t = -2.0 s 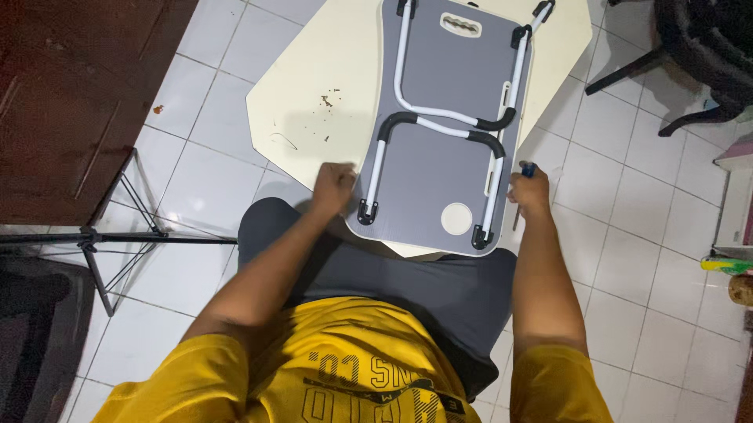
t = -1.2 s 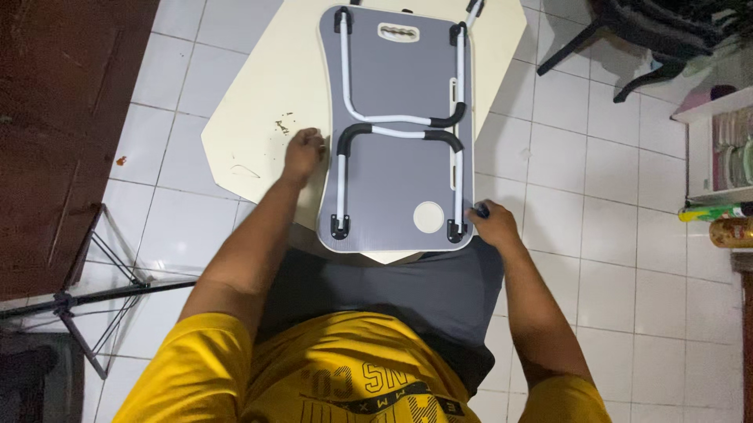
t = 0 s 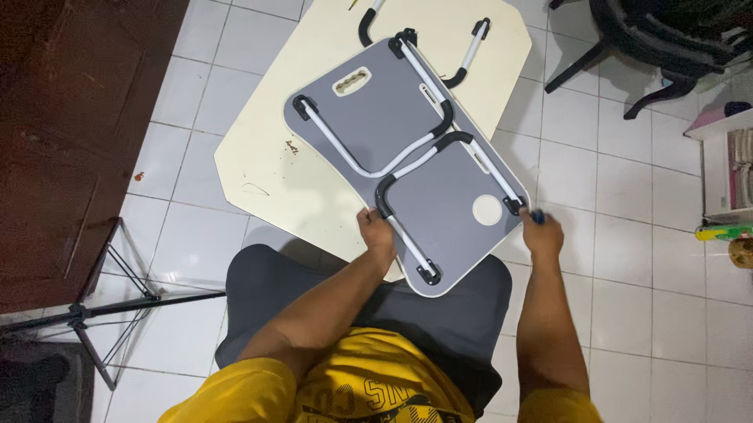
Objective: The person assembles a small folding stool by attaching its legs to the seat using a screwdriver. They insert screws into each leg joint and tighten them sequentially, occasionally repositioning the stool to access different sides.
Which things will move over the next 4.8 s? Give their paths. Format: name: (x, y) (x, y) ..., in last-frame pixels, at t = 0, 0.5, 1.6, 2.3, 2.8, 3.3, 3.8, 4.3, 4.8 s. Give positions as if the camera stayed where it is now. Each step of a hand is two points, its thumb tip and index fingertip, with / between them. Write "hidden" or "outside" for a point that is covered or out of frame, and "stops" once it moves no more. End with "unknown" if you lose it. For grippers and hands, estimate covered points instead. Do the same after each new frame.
gray folding stool with white legs: (408, 159) (424, 155) (399, 147) (390, 168) (390, 168) (408, 164) (427, 154) stops
blue-handled screwdriver: (538, 219) (532, 236) (495, 216) (520, 135) (526, 150) (477, 188) (497, 198) (489, 185) (465, 220)
left hand: (371, 208)/(374, 206) (404, 234)/(408, 228) (285, 118)/(280, 124) (299, 247)/(310, 251) (307, 260)/(316, 254) (346, 267)/(356, 269) (327, 214)/(333, 220) (326, 221)/(312, 205) (334, 235)/(323, 214)
right hand: (519, 205)/(529, 218) (515, 213)/(522, 223) (478, 208)/(482, 225) (503, 136)/(511, 148) (514, 142)/(527, 145) (462, 184)/(473, 203) (480, 188)/(486, 204) (472, 177)/(478, 193) (452, 222)/(471, 219)

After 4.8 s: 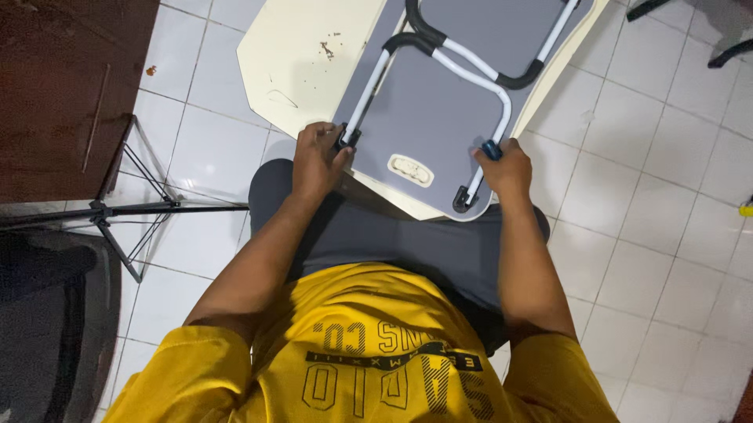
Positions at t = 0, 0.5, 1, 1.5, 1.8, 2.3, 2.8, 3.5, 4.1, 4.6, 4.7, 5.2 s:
blue-handled screwdriver: (492, 152) (501, 147) (477, 147) (423, 144) (424, 147) (422, 139) (401, 163) (402, 191) (385, 189) (377, 185) (376, 185) (371, 179)
small screw: hidden hidden hidden hidden hidden hidden (340, 160) (348, 161) (358, 157) (360, 154) stops
left hand: (350, 151)/(340, 125) (353, 154)/(345, 130) (352, 137)/(336, 117) (314, 61)/(311, 49) (313, 51)/(316, 47) (311, 113)/(315, 112) (331, 160)/(339, 164) (343, 160)/(348, 168) (355, 158)/(363, 165) (356, 159)/(362, 158) stops
right hand: (478, 151)/(499, 151) (486, 150)/(504, 150) (463, 142)/(470, 142) (430, 115)/(417, 126) (430, 116)/(417, 126) (444, 117)/(422, 126) (421, 176)/(414, 160) (415, 204)/(410, 187) (393, 210)/(387, 191) (383, 204)/(377, 185) (382, 203)/(376, 184) (376, 199)/(370, 178)

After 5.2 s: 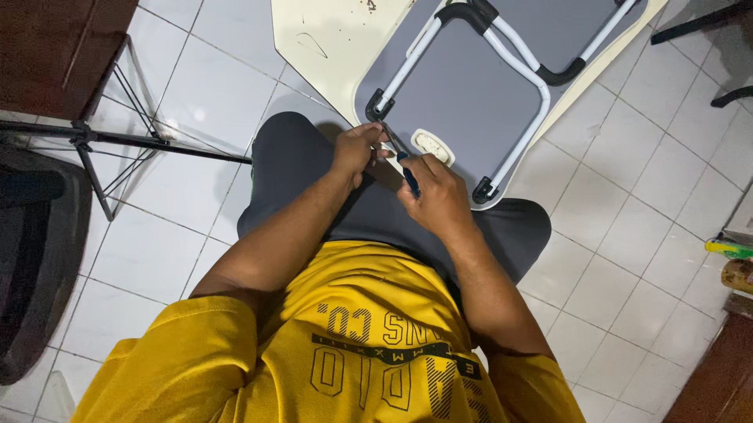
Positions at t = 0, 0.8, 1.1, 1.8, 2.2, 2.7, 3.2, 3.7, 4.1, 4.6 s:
blue-handled screwdriver: (404, 161) (400, 118) (396, 113) (406, 105) (404, 107) (398, 109) (399, 111) (405, 103) (396, 106) (395, 104)
left hand: (378, 128)/(383, 128) (369, 115)/(372, 109) (396, 128)/(399, 102) (398, 125)/(403, 106) (397, 124)/(401, 109) (392, 128)/(400, 106) (389, 125)/(397, 105) (392, 122)/(397, 104) (392, 123)/(397, 109) (387, 127)/(393, 104)
right hand: (404, 183)/(403, 161) (397, 123)/(414, 95) (390, 113)/(417, 101) (394, 116)/(415, 97) (393, 110)/(416, 98) (381, 117)/(413, 104) (391, 126)/(405, 88) (392, 108)/(419, 101) (394, 110)/(421, 101) (390, 109)/(419, 125)

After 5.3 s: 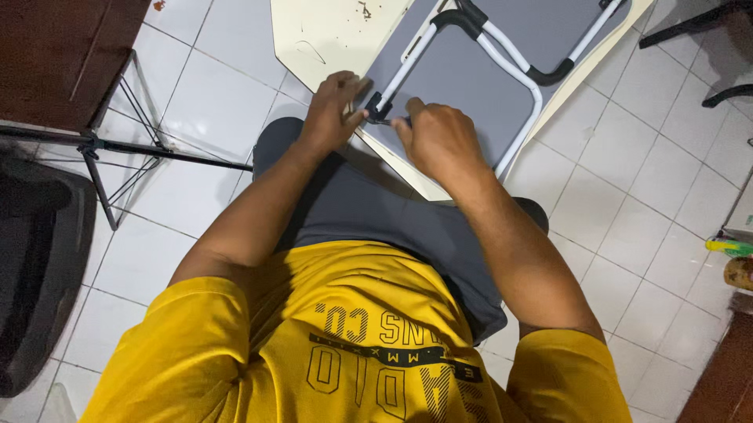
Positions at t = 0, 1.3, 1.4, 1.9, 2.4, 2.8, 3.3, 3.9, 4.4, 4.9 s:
gray folding stool with white legs: (495, 45) (495, 51) (491, 59) (493, 61) (496, 62) (497, 71) (491, 84) (488, 80) (489, 95) (488, 96)
blue-handled screwdriver: (394, 121) (386, 108) (393, 113) (515, 131) (527, 151) (537, 158) (549, 159) (553, 159) (557, 184) (549, 189)
left hand: (366, 121)/(367, 83) (369, 126)/(372, 97) (373, 130)/(374, 97) (379, 131)/(378, 95) (384, 125)/(379, 94) (380, 129)/(379, 97) (364, 135)/(375, 101) stops
right hand: (400, 122)/(414, 115) (393, 107)/(404, 90) (393, 110)/(414, 99) (559, 119)/(557, 106) (512, 151)/(526, 155) (521, 149)/(529, 149) (535, 143)/(549, 141) (535, 143)/(549, 142) (554, 127)/(570, 137) (543, 143)/(556, 145)

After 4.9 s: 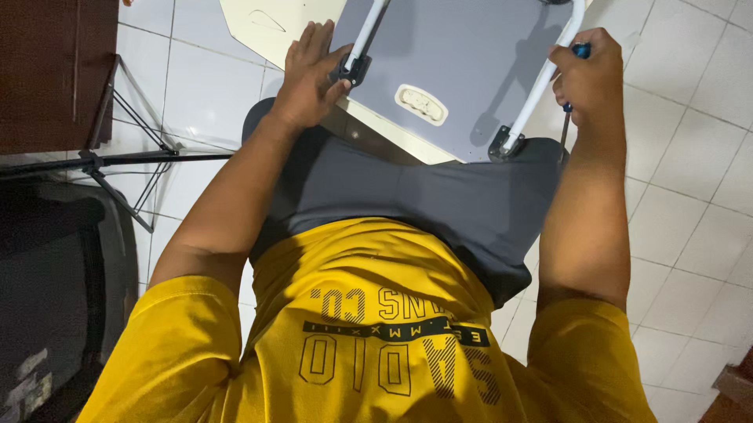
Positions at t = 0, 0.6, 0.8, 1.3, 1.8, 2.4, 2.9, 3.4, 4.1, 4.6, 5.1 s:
gray folding stool with white legs: (476, 6) (474, 4) (477, 8) (474, 8) (473, 8) (476, 13) (480, 14) (466, 0) outside outside outside
blue-handled screwdriver: (568, 103) (562, 98) (572, 94) (577, 72) (567, 86) (562, 102) (568, 98) (539, 57) (389, 64) (369, 69) (347, 76)
left hand: (347, 87)/(352, 46) (341, 72)/(342, 32) (340, 74)/(346, 37) (338, 66)/(349, 49) (349, 73)/(351, 46) (352, 77)/(352, 47) (350, 81)/(349, 45) (348, 83)/(346, 40) stops
right hand: (554, 50)/(570, 48) (553, 31)/(571, 36) (569, 22)/(577, 14) outside/(591, 8) (571, 25)/outside (555, 52)/(588, 5) (555, 50)/(587, 1) (526, 65)/(559, 20) (399, 64)/(414, 48) (370, 71)/(386, 57) (350, 95)/(342, 60)

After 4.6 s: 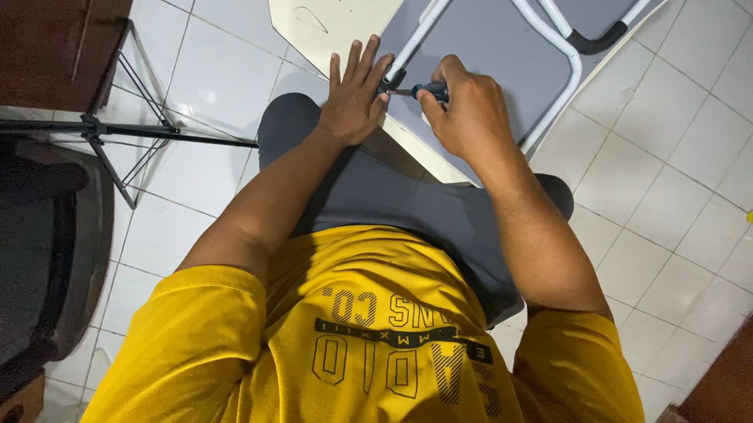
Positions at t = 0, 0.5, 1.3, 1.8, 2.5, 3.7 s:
blue-handled screwdriver: (420, 92) (401, 96) (409, 81) (406, 84) (394, 87) (392, 93)
right hand: (420, 94)/(439, 84) (399, 115)/(400, 81) (409, 84)/(428, 69) (405, 89)/(411, 59) (407, 87)/(391, 59) (390, 107)/(401, 73)

